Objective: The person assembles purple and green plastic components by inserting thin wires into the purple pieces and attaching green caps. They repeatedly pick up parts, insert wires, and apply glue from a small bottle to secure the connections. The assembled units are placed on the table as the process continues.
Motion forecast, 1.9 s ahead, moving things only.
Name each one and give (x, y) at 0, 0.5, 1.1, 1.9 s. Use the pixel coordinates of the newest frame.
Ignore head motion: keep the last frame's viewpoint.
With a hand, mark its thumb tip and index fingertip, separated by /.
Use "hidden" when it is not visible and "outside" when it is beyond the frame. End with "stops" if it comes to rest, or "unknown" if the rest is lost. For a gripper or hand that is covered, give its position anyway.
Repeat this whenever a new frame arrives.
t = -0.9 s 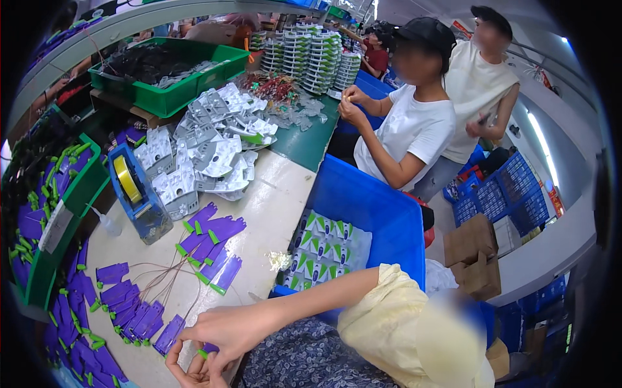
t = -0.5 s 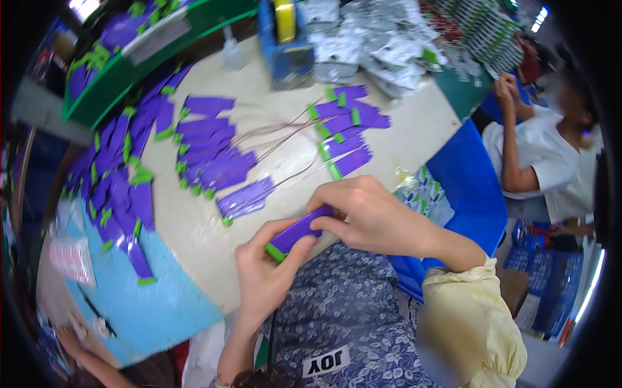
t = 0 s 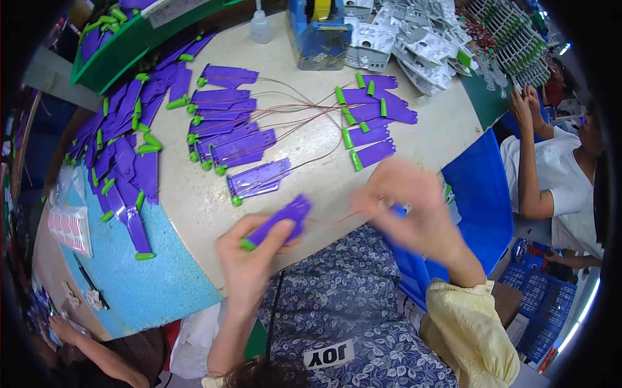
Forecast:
long purple plastic piece with green cap: (277, 223) (248, 239) (263, 214) (269, 208)
long wired purple piece with green end: (259, 179) (259, 179) (264, 179) (285, 204)
left hand: (286, 222)/(283, 218) (242, 226)/(259, 224) (250, 240)/(246, 230) (280, 218)/(267, 201)
right hand: (360, 208)/(361, 200) (381, 170)/(379, 152) (264, 173)/(263, 169) (282, 222)/(296, 192)

